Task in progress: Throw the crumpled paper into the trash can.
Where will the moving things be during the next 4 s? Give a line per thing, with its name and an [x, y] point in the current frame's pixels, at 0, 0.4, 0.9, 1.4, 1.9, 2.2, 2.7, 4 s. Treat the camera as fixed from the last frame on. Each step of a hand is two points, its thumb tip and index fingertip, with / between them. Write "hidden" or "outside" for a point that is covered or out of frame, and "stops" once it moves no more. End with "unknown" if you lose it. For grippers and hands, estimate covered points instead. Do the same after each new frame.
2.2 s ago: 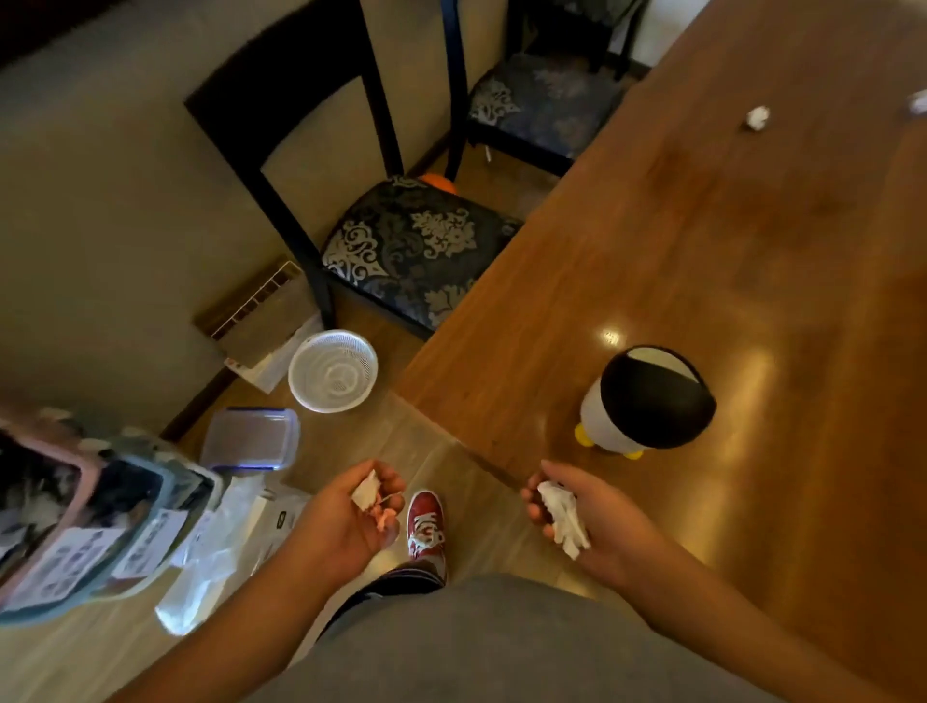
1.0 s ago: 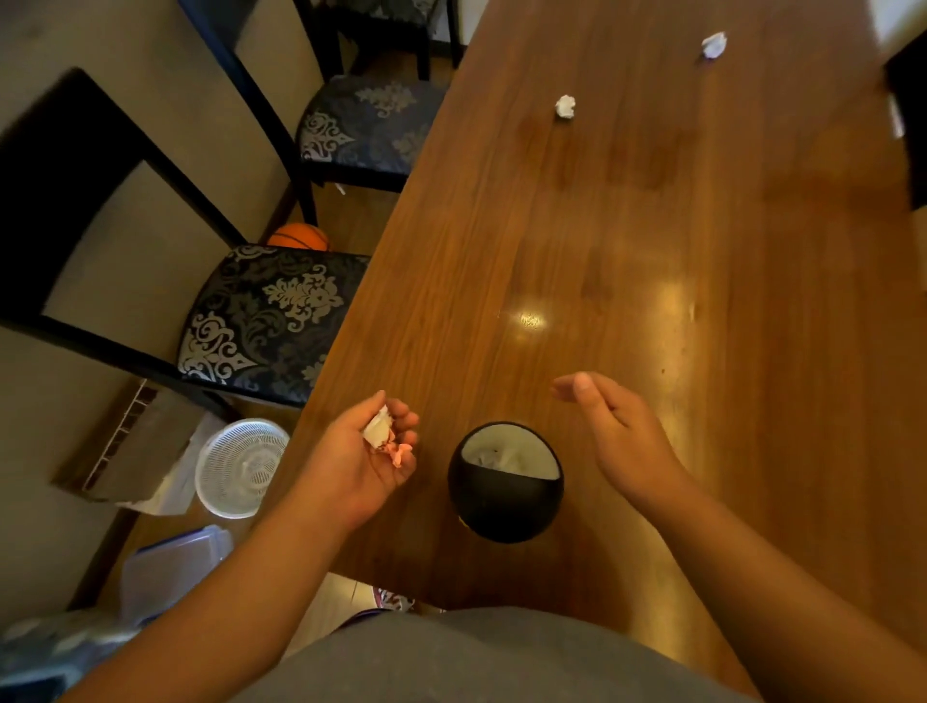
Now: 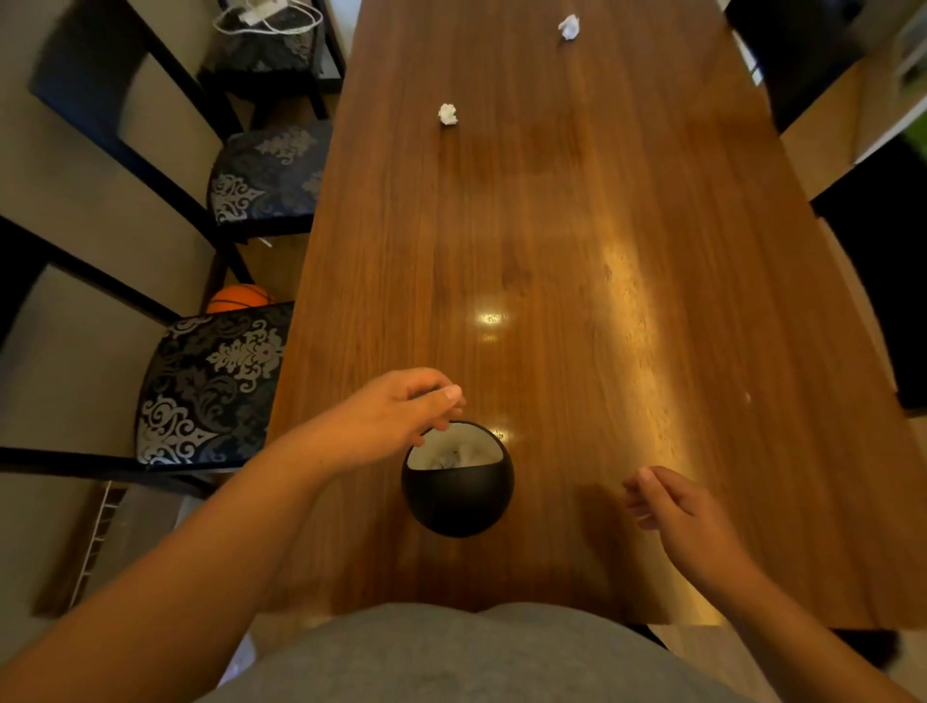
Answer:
left hand: [456, 389]/[469, 401] [349, 577]/[355, 596] [433, 688]/[425, 697] outside outside outside outside outside
right hand: [645, 471]/[618, 482] [579, 613]/[566, 628] outside outside outside outside outside outside

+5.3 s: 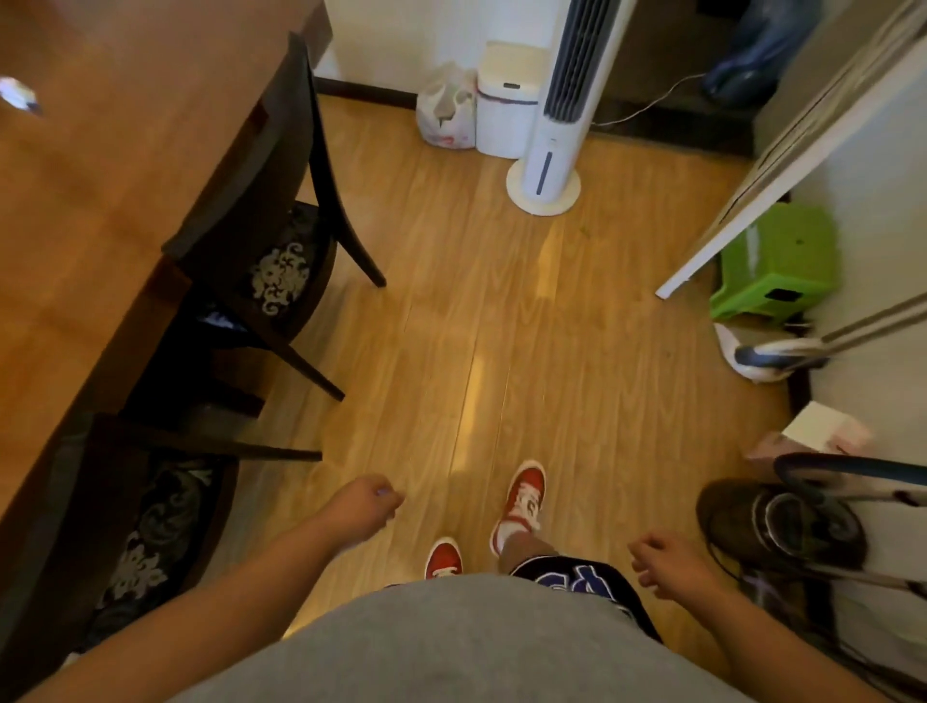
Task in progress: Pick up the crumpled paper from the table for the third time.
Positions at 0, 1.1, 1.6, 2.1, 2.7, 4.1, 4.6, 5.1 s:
crumpled white paper ball: [17, 94] [17, 94] [17, 94] [17, 94] [17, 94] outside stops
left hand: [403, 490]/[398, 508] [365, 172]/[369, 182] [207, 47]/[213, 54] [129, 94]/[83, 122] [133, 116]/[87, 132] outside outside outside
right hand: [634, 549]/[634, 564] [467, 138]/[469, 148] outside/[269, 1] [166, 28]/[160, 36] [49, 99]/outside outside stops

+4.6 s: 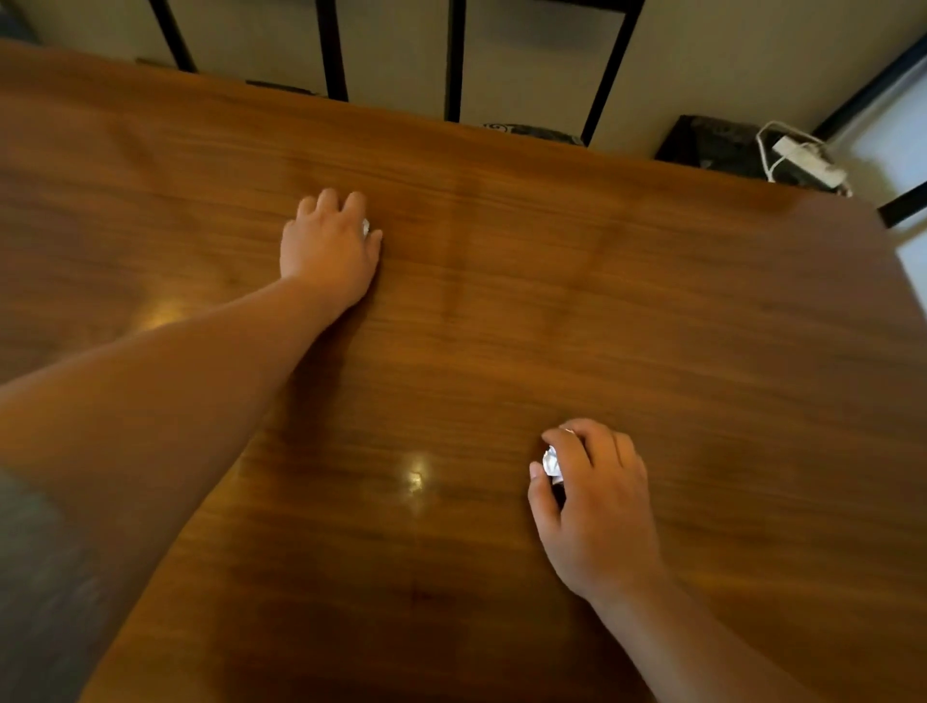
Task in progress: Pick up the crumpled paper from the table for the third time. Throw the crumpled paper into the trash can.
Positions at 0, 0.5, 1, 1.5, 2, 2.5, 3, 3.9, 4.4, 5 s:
crumpled white paper ball: [553, 462] [556, 467] [584, 518] hidden hidden hidden hidden hidden hidden hidden
small crumpled white paper ball: [364, 228] [371, 333] outside hidden hidden hidden hidden hidden hidden hidden
left hand: [380, 230]/[359, 207] [398, 319]/[390, 335] outside unknown
right hand: [537, 469]/[545, 442] [538, 474]/[545, 444] [556, 523]/[573, 470] unknown

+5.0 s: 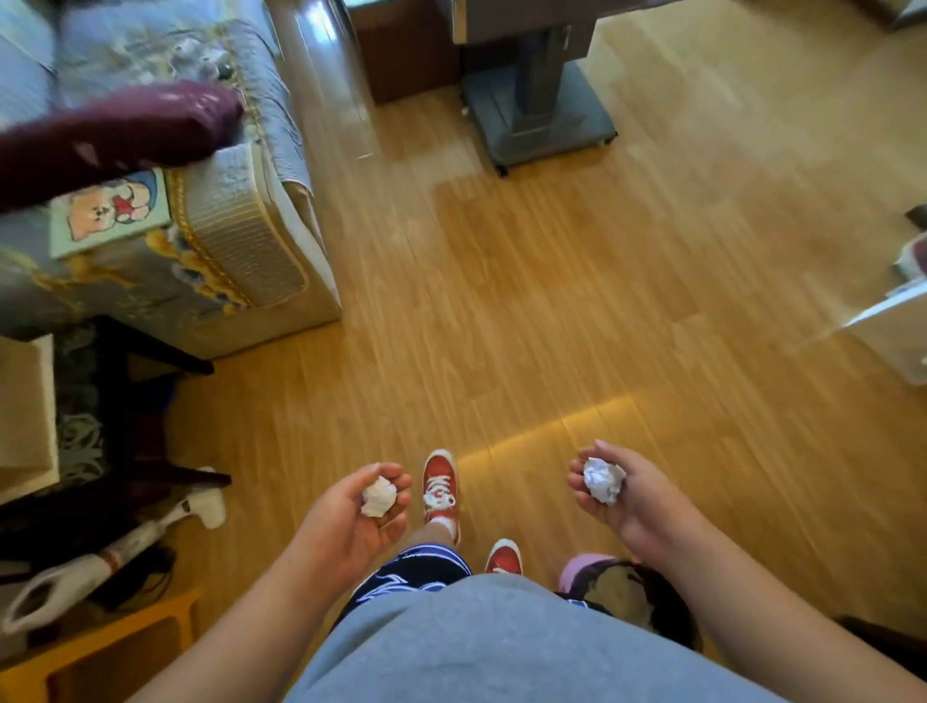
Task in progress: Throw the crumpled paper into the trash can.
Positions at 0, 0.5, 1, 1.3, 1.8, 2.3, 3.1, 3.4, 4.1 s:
crumpled white paper ball: [603, 480] [675, 342] [838, 394] outside outside outside outside outside hidden
small crumpled white paper ball: [378, 497] [497, 257] [765, 210] [823, 181] outside outside outside outside outside
left hand: [389, 469]/[403, 472] [513, 249]/[520, 249] [783, 205]/[794, 209] [834, 182]/[849, 182] outside outside outside outside outside
right hand: [590, 444]/[580, 455] [676, 316]/[662, 318] [847, 378]/[834, 368] outside outside outside outside outside outside

